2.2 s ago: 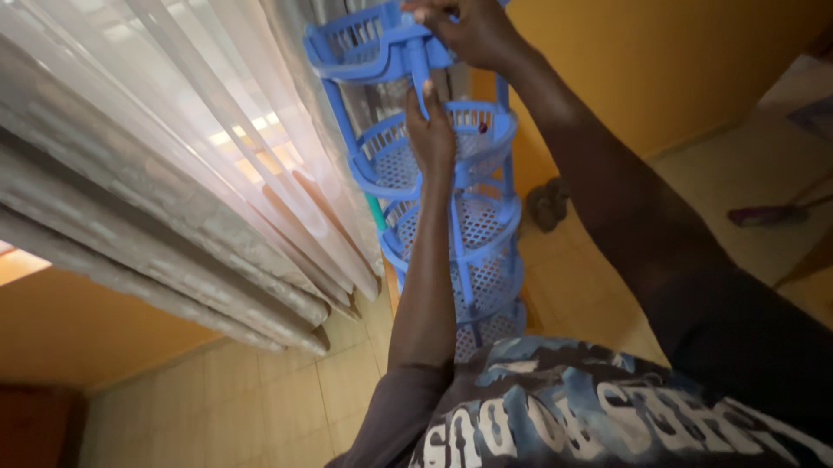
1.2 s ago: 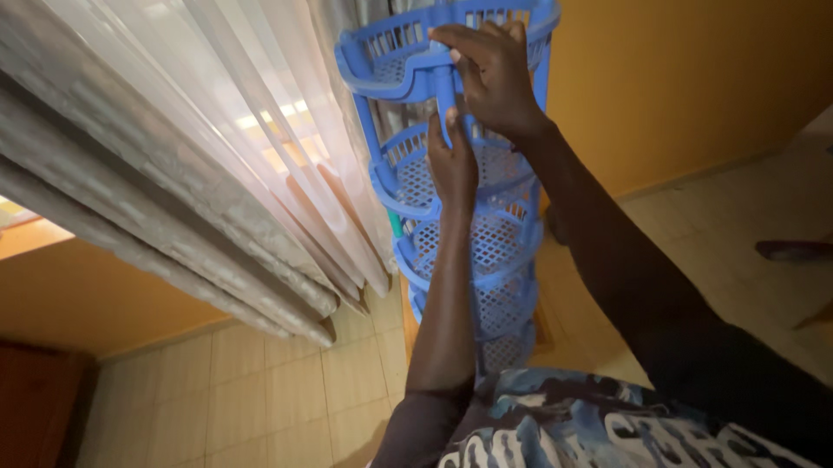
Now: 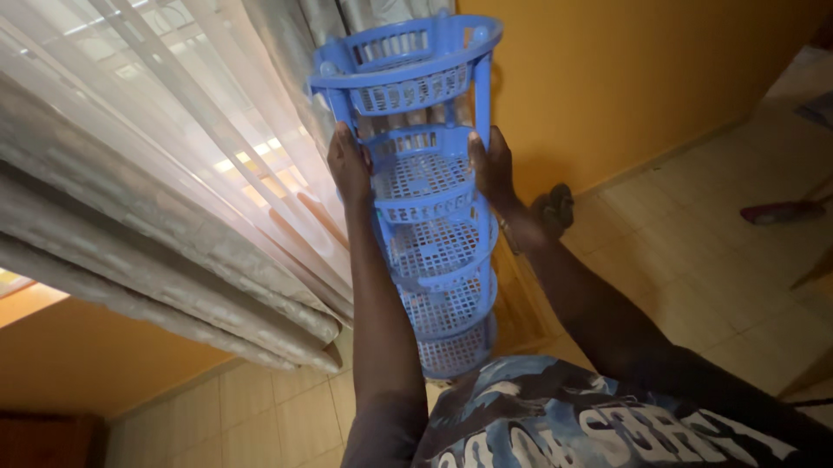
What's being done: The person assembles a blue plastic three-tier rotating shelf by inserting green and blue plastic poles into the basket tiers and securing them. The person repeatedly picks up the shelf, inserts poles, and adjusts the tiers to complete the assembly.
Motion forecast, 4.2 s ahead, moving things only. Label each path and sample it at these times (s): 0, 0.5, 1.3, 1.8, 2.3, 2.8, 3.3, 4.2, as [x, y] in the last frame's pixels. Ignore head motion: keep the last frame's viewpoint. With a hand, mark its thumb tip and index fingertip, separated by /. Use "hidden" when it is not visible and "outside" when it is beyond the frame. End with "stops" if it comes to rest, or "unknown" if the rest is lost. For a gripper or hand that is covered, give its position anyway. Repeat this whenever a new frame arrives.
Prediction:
blue plastic tiered basket shelf: [423, 195] [419, 192] [412, 192] [417, 193] [417, 188] [408, 196] [419, 203] [405, 197]
left hand: [338, 123]/[360, 136] [445, 112]/[434, 102] [403, 112]/[420, 119] [398, 112]/[417, 122] [398, 108]/[417, 120] [352, 127]/[375, 141] [395, 149]/[365, 142] [421, 136]/[428, 129]
right hand: [471, 135]/[472, 146] [435, 154]/[439, 139] [407, 69]/[384, 45] [412, 74]/[384, 50] [413, 81]/[392, 40] [476, 128]/[468, 146] [465, 149]/[465, 160] [429, 79]/[403, 51]

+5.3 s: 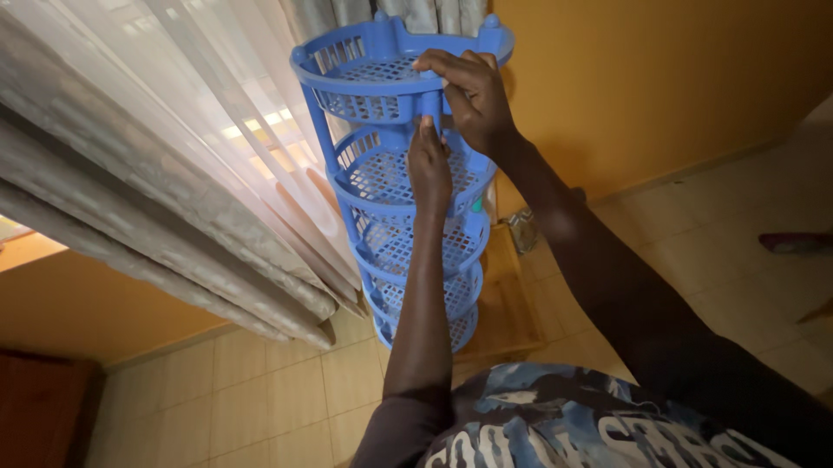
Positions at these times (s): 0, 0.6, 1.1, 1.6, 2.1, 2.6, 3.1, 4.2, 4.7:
blue plastic tiered basket shelf: [410, 182] [399, 187] [411, 184] [402, 179] [414, 186] [415, 193] [395, 201] [407, 179] [407, 168]
left hand: [424, 119]/[444, 139] [382, 127]/[408, 151] [297, 121]/[307, 127] [412, 112]/[403, 104] [418, 122]/[411, 110] [410, 112]/[403, 102] [307, 144]/[332, 149] [310, 103]/[331, 123] [310, 115]/[338, 142]
right hand: [446, 81]/[420, 66] [475, 118]/[477, 130] [445, 124]/[446, 136] [448, 138]/[447, 133] [367, 44]/[380, 90] [368, 63]/[374, 27] [500, 80]/[455, 114] [460, 65]/[432, 79] [467, 70]/[437, 77]

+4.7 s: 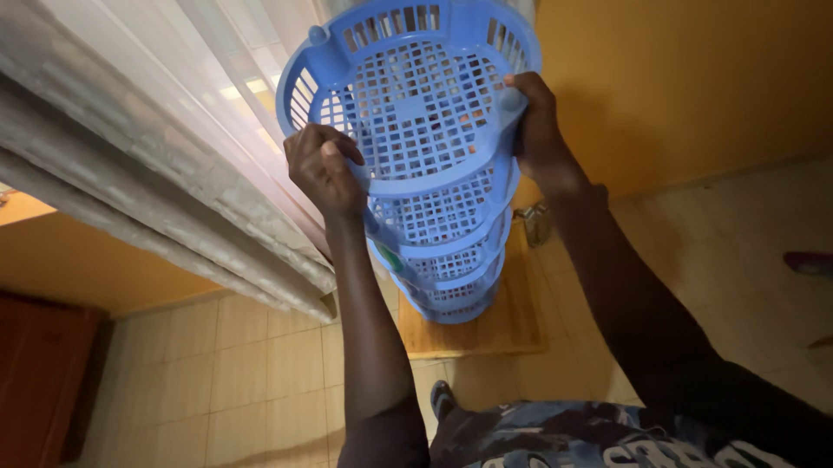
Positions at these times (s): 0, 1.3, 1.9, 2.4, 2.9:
blue plastic tiered basket shelf: [427, 175] [410, 210] stops
left hand: [323, 139]/[355, 162] [351, 335]/[385, 310] outside/[454, 465] outside outside
right hand: [512, 78]/[473, 80] [553, 261]/[497, 258] [662, 452]/[561, 410] outside outside

